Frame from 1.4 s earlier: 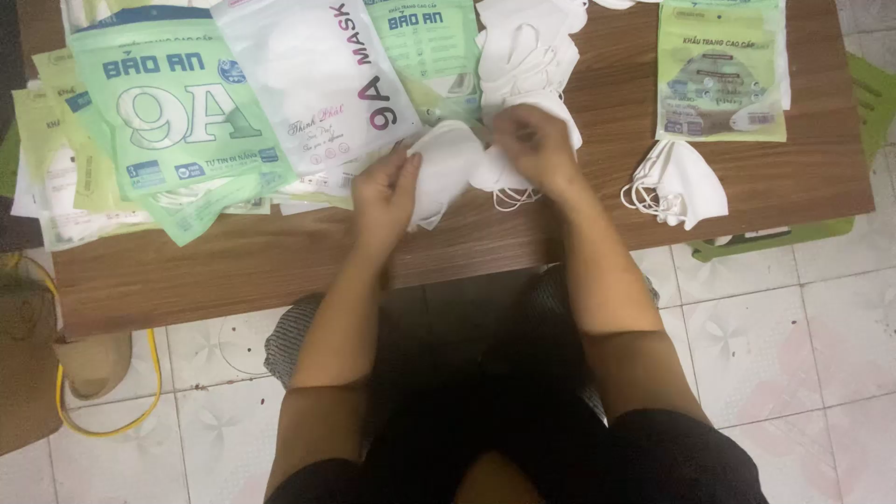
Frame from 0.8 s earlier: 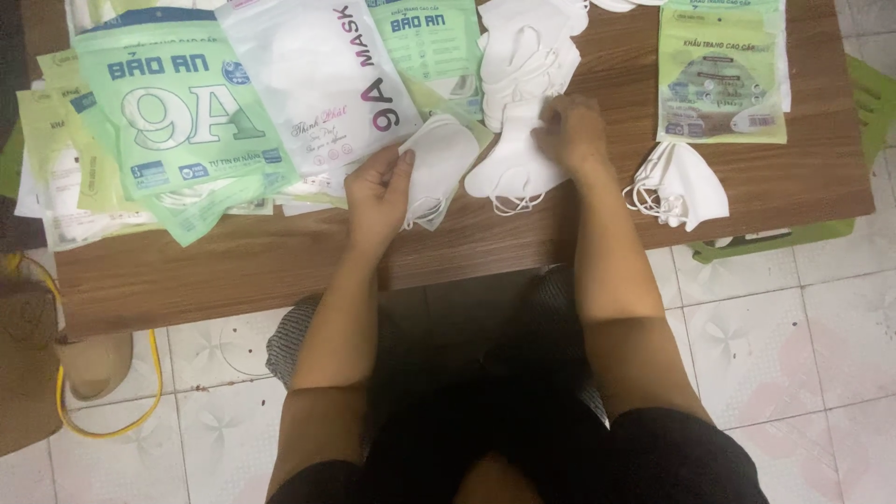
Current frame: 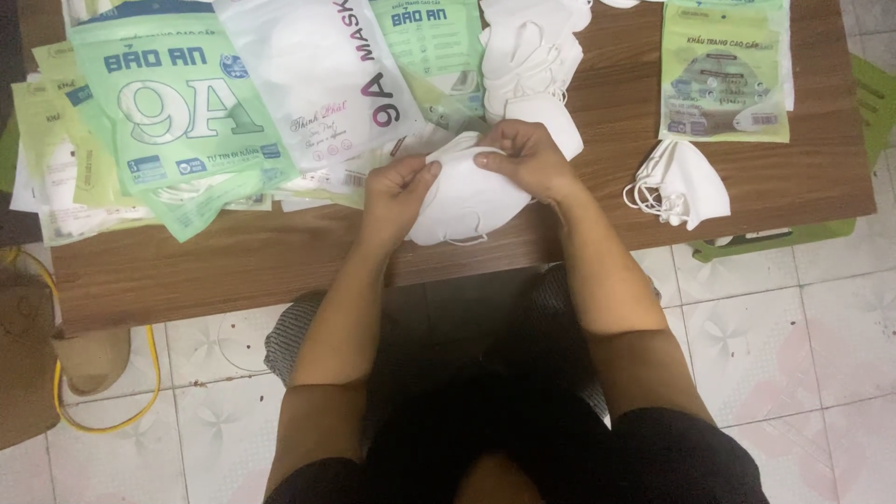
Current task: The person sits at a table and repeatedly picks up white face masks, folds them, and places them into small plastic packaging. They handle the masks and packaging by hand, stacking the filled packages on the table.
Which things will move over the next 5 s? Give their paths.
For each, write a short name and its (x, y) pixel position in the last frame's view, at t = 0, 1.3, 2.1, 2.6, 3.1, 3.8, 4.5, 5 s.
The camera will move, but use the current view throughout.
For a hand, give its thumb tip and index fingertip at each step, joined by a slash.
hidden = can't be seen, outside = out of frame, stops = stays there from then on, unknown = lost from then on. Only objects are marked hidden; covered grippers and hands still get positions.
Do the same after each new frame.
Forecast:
white face mask: (549, 120) (520, 148) (527, 136) (531, 148) (527, 158) (468, 200) hidden hidden
white face mask: hidden hidden hidden hidden hidden (554, 139) (530, 153) (532, 155)
left hand: (432, 163)/(439, 160) (397, 154)/(412, 146) (411, 163)/(421, 157) (420, 166)/(425, 158) (439, 154)/(442, 149) (437, 175)/(441, 171) (406, 155)/(417, 165) (406, 152)/(414, 156)
right hand: (475, 157)/(480, 146) (530, 129)/(552, 91) (557, 104)/(560, 89) (554, 130)/(565, 109) (533, 151)/(551, 126) (450, 186)/(449, 169) (544, 136)/(562, 106) (555, 128)/(557, 110)

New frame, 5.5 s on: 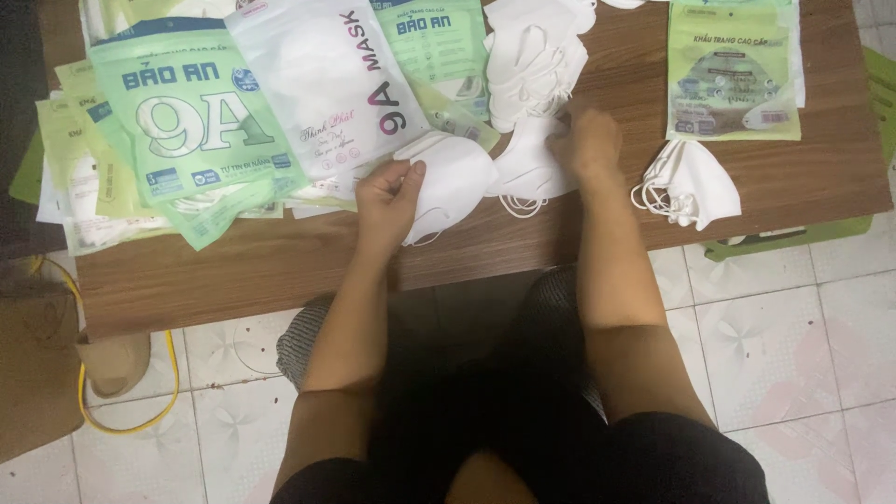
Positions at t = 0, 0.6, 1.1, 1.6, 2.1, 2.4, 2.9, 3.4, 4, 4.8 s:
stack of white face masks: (447, 179) (435, 177) (449, 184) (453, 189) (451, 181) (448, 181) (442, 178) (455, 189) (451, 186) (456, 199)
white face mask: (533, 161) (542, 161) (479, 209) (474, 212) hidden hidden hidden hidden hidden hidden
white face mask: hidden hidden (564, 156) (564, 156) (536, 171) (536, 174) (544, 148) (476, 206) hidden hidden
left hand: (416, 165)/(423, 168) (416, 164)/(419, 173) (437, 175)/(443, 177) (442, 179)/(448, 180) (425, 170)/(433, 172) (423, 173)/(431, 172) (423, 171)/(424, 173) (437, 177)/(442, 177) (423, 169)/(430, 167) (441, 193)/(452, 180)
right hand: (559, 139)/(562, 118) (564, 125)/(572, 118) (475, 168)/(476, 157) (468, 170)/(468, 158) (544, 156)/(558, 126) (547, 152)/(553, 140) (573, 109)/(580, 104) (474, 162)/(476, 154) (463, 169)/(483, 115) (451, 178)/(462, 161)

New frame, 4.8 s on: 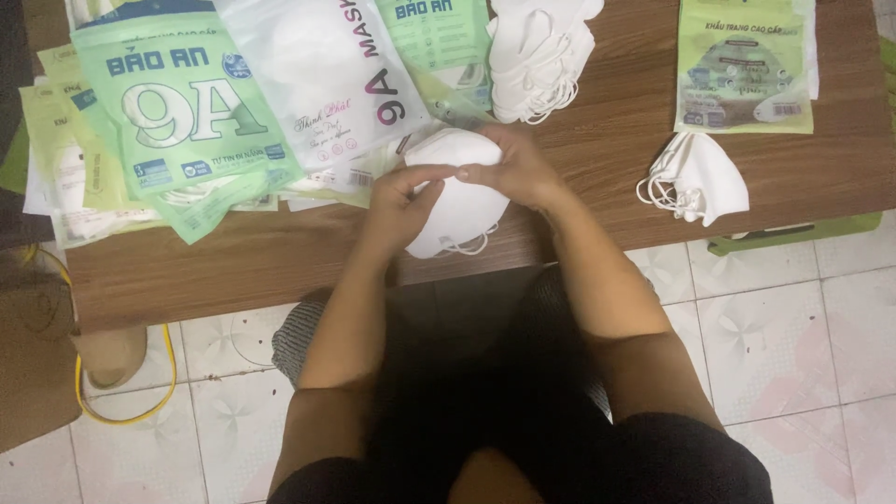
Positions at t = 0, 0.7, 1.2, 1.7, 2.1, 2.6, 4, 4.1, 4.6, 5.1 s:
stack of white face masks: (456, 190) (430, 166) (430, 164) (430, 161) (431, 163) (431, 164) (433, 165) stops
pile of white face masks: (538, 67) (532, 56) (517, 90) (520, 96) (532, 108) stops
white face mask: hidden hidden hidden hidden (527, 90) (525, 101) (451, 174) hidden hidden hidden
left hand: (441, 184)/(453, 170) (402, 159)/(411, 148) (403, 159)/(412, 148) (408, 159)/(417, 148) (409, 160)/(419, 150) (409, 161)/(417, 150) (402, 146)/(417, 147) (404, 147)/(414, 146) (414, 153)/(422, 164) (414, 155)/(410, 187)
right hand: (451, 168)/(463, 151) (498, 87)/(511, 51) (523, 119)/(517, 101) (519, 94)/(553, 35) (513, 107)/(566, 36) (549, 96)/(575, 65) (470, 128)/(470, 116) (492, 106)/(493, 93) (524, 124)/(552, 72) (525, 124)/(555, 76)

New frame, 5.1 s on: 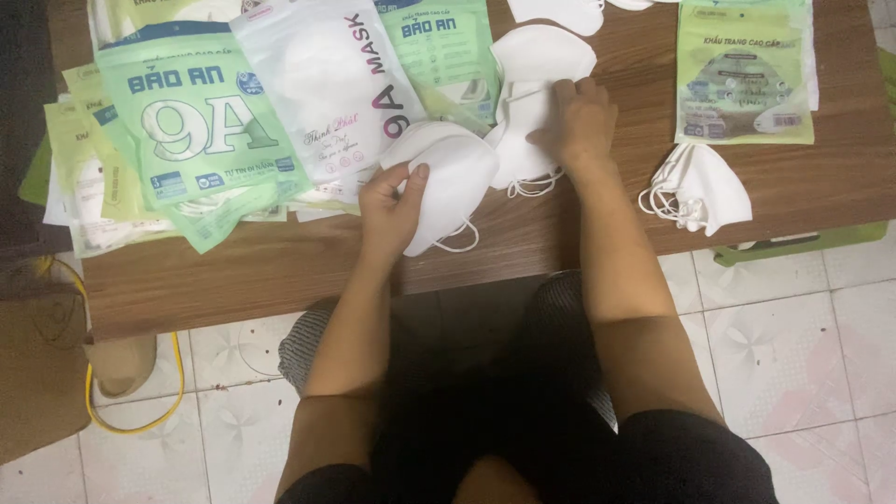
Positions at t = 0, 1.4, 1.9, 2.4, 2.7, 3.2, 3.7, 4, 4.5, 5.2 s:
white face mask: (529, 126) (532, 101) (474, 192) (469, 197) (467, 202) (463, 200) (461, 200) (462, 198) hidden hidden
left hand: (422, 168)/(418, 199) (417, 165)/(423, 177) (411, 163)/(424, 166) (413, 165)/(427, 174) (409, 161)/(425, 172) (423, 170)/(429, 171) (423, 167)/(431, 164) (428, 170)/(435, 167) (423, 171)/(430, 180) (420, 169)/(426, 175)
right hand: (531, 138)/(559, 92) (580, 63)/(578, 63) (481, 138)/(477, 128) (470, 147)/(467, 143) (455, 163)/(464, 144) (452, 155)/(463, 146) (453, 151)/(464, 147) (451, 151)/(461, 145) (525, 140)/(546, 94) (553, 99)/(556, 89)

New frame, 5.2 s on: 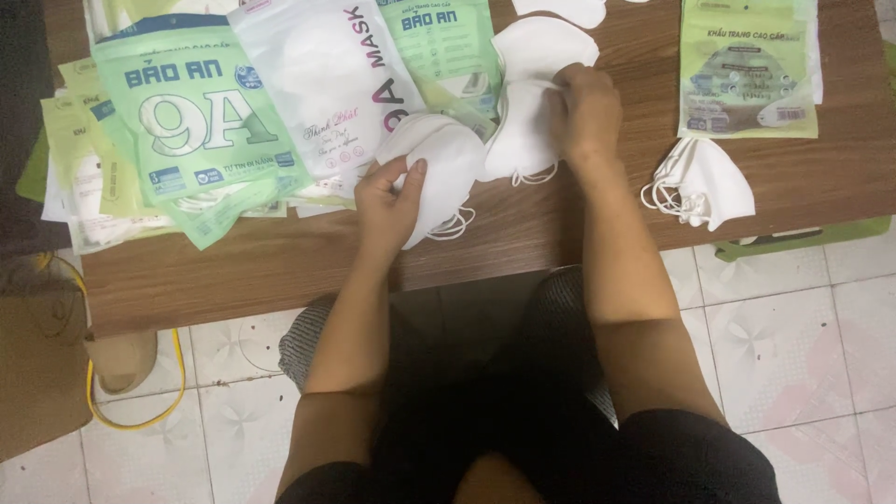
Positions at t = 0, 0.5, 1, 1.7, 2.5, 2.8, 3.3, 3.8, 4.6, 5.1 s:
stack of white face masks: (435, 171) (435, 170) (438, 170) (429, 170) (439, 171) (419, 176) (430, 189) (449, 198) (455, 175) (447, 191)
white face mask: (525, 132) (525, 132) (529, 126) (502, 193) (447, 174) hidden hidden hidden hidden hidden
left hand: (420, 164)/(426, 171) (421, 164)/(426, 175) (422, 166)/(429, 175) (419, 162)/(425, 159) (413, 162)/(418, 160) (384, 154)/(390, 156) (408, 159)/(386, 131) (401, 156)/(419, 153) (415, 157)/(419, 151) (443, 207)/(427, 160)
right hand: (554, 94)/(557, 83) (535, 123)/(557, 86) (539, 120)/(552, 94) (502, 149)/(502, 135) (460, 144)/(465, 111) (439, 191)/(406, 142) (458, 188)/(428, 145) (455, 183)/(448, 150) (448, 201)/(445, 153) (458, 221)/(436, 154)

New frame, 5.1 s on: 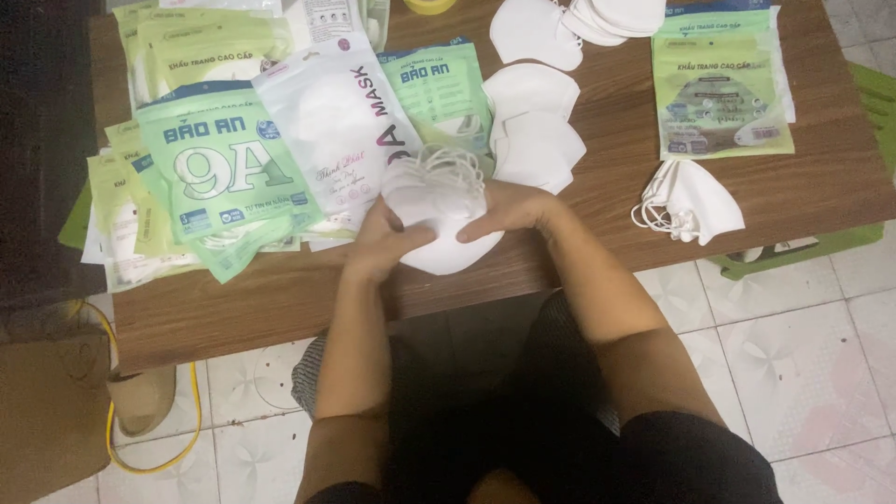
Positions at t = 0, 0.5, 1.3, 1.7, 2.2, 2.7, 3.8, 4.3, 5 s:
stack of white face masks: (441, 217) (408, 190) (408, 196) (411, 196) (412, 199) (418, 203) (411, 202) stops
left hand: (437, 230)/(422, 191) (381, 177)/(391, 168) (380, 181)/(399, 168) (378, 183)/(400, 166) (381, 190)/(395, 172) (389, 194)/(388, 172) (381, 187)/(398, 173) stops
right hand: (452, 243)/(431, 186) (456, 194)/(443, 167) (459, 179)/(453, 139) (454, 180)/(455, 153) (455, 169)/(451, 141) (464, 171)/(458, 172) (461, 182)/(448, 159) (455, 183)/(447, 148) (455, 179)/(447, 152)

